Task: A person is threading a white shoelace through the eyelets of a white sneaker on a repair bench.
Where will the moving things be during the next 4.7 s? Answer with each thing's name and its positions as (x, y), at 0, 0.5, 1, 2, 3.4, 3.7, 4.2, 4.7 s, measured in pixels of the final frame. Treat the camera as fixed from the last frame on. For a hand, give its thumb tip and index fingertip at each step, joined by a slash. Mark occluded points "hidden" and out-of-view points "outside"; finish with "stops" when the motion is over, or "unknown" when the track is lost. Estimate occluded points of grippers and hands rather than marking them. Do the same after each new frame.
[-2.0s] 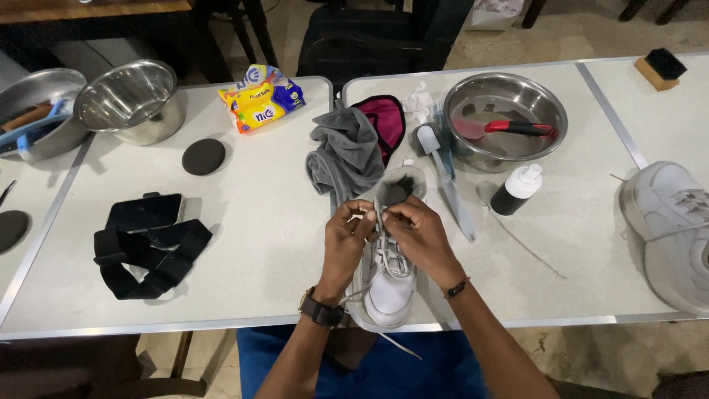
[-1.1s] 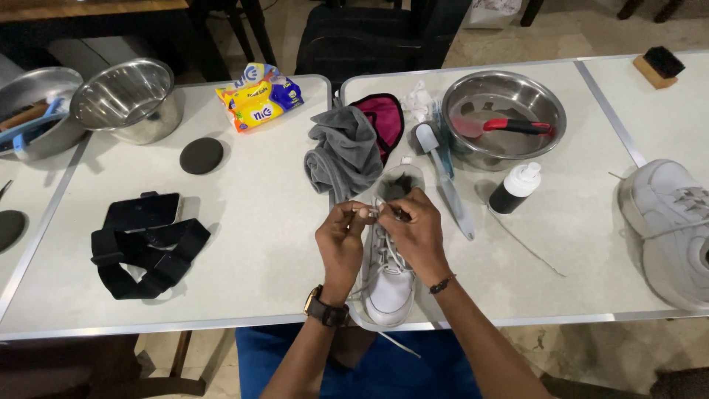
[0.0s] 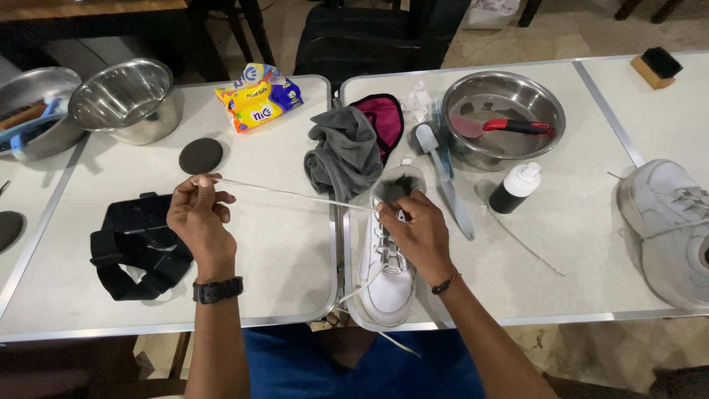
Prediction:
white shoelace: (316, 198) (386, 262) stops
left hand: (201, 176)/(205, 180) (293, 191)/(271, 163) (393, 203)/(389, 201) (385, 222)/(388, 208) (370, 226)/(374, 203) stops
right hand: (384, 207)/(387, 217) (393, 204)/(387, 196) (404, 206)/(413, 216) (398, 219)/(394, 200) (408, 226)/(402, 209) stops

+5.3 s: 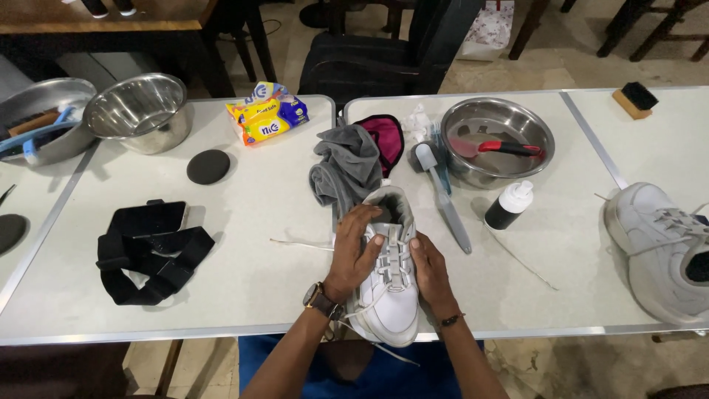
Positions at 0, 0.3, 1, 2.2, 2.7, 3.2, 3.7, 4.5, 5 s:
white shoelace: (393, 267) (393, 267) (393, 267) (393, 267) (393, 267) (376, 292) (380, 291) (367, 311) (338, 279)
left hand: (380, 234)/(381, 212) (380, 234)/(379, 211) (381, 233)/(381, 212) (357, 267)/(355, 246) (375, 302)/(371, 284) (358, 287)/(360, 292) (387, 314)/(370, 284) (338, 369)/(347, 355) (328, 378)/(333, 364)
right hand: (412, 232)/(401, 223) (413, 233)/(401, 223) (414, 233)/(403, 223) (415, 239)/(398, 234) (414, 240)/(398, 239) (414, 240)/(399, 236) (421, 237)/(402, 226) (420, 237)/(397, 233) (391, 314)/(393, 273)

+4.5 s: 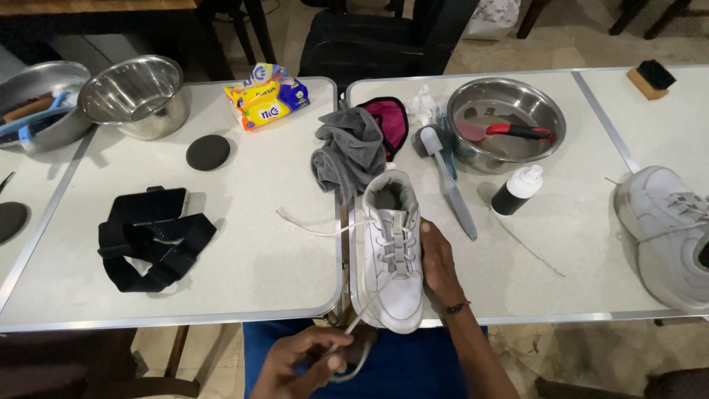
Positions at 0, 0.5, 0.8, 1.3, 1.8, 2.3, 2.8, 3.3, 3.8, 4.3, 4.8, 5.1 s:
white shoelace: (371, 299) (341, 268) (344, 290) (382, 335) (396, 318) (393, 305) (423, 284) (425, 281) (429, 278) (432, 275) (434, 274) (444, 276)
left hand: (341, 356)/(351, 342) (332, 366)/(336, 353) (367, 378)/(374, 375) (355, 364)/(371, 353) (321, 326)/(329, 317) (320, 311)/(322, 304) (386, 333)/(394, 322) (386, 331)/(389, 312) (384, 322)/(391, 280) (380, 233)/(369, 193) (383, 224)/(382, 208) (383, 228)/(381, 218)
right hand: (425, 224)/(401, 219) (396, 301)/(397, 260) (372, 348)/(366, 312) (413, 339)/(407, 332) (465, 316)/(464, 316) (466, 312)/(464, 292) (394, 350)/(391, 323) (393, 338)/(390, 322) (385, 328)/(387, 323) (395, 315)/(396, 310) (391, 315)/(392, 311) (410, 311)/(410, 307)

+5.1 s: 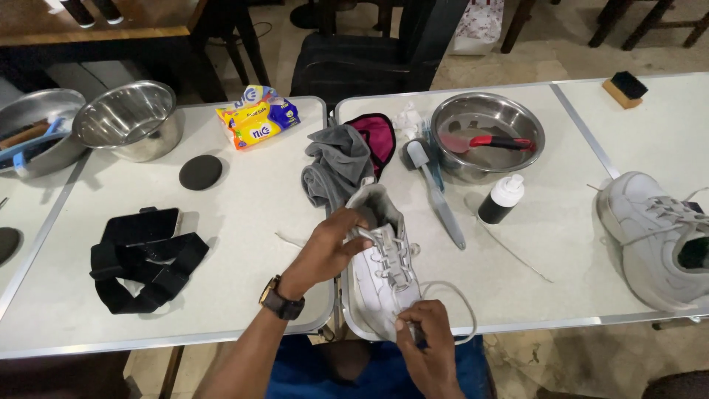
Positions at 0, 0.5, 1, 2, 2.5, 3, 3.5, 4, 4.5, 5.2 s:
white sneaker: (382, 260) (380, 251) (383, 250) stops
white shoelace: (428, 285) (413, 274) (404, 269) (406, 267) (405, 267) (404, 268) (408, 286) (408, 288) (407, 291) (405, 293)
left hand: (370, 241)/(368, 231) (362, 252)/(352, 246) (371, 260)/(375, 240) (381, 275)/(381, 249) (385, 264)/(381, 251) (385, 259)/(384, 252) (398, 258)/(376, 254) (395, 258)/(385, 252) (392, 258)/(384, 251) (389, 262)/(380, 256)
right hand: (400, 322)/(400, 318) (421, 292)/(419, 291) (407, 286)/(408, 280) (410, 279)/(411, 273) (408, 278)/(411, 273) (406, 275)/(410, 269) (406, 272)/(406, 268) (407, 266)/(408, 265) (408, 273)/(402, 264) (407, 274)/(403, 268)

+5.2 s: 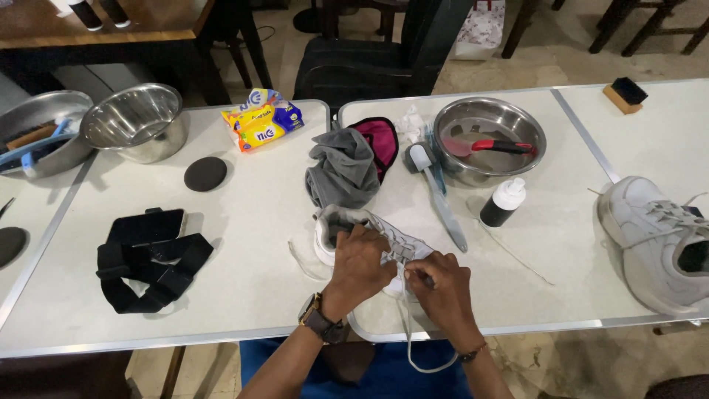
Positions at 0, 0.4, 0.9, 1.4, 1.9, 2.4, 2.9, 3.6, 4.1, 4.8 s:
left hand: (391, 263)/(383, 257) (393, 266)/(389, 254) (393, 268)/(389, 255) (395, 267)/(387, 256) (395, 270)/(391, 258) (395, 270)/(391, 258) (393, 267)/(386, 256) (393, 263)/(398, 260) (392, 265)/(397, 259) (395, 260)/(391, 236)

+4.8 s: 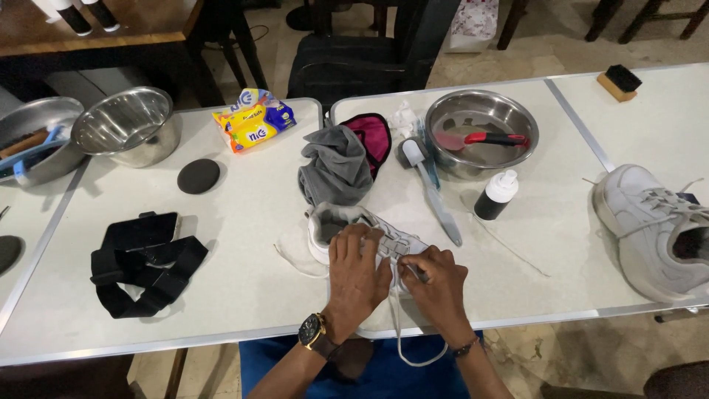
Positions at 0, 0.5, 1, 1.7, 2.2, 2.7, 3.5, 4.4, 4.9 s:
left hand: (386, 257)/(381, 233) (380, 251)/(353, 224) (380, 255)/(364, 228) (376, 240)/(353, 241) (384, 264)/(366, 246) (384, 263)/(366, 227) (387, 264)/(366, 234) stops

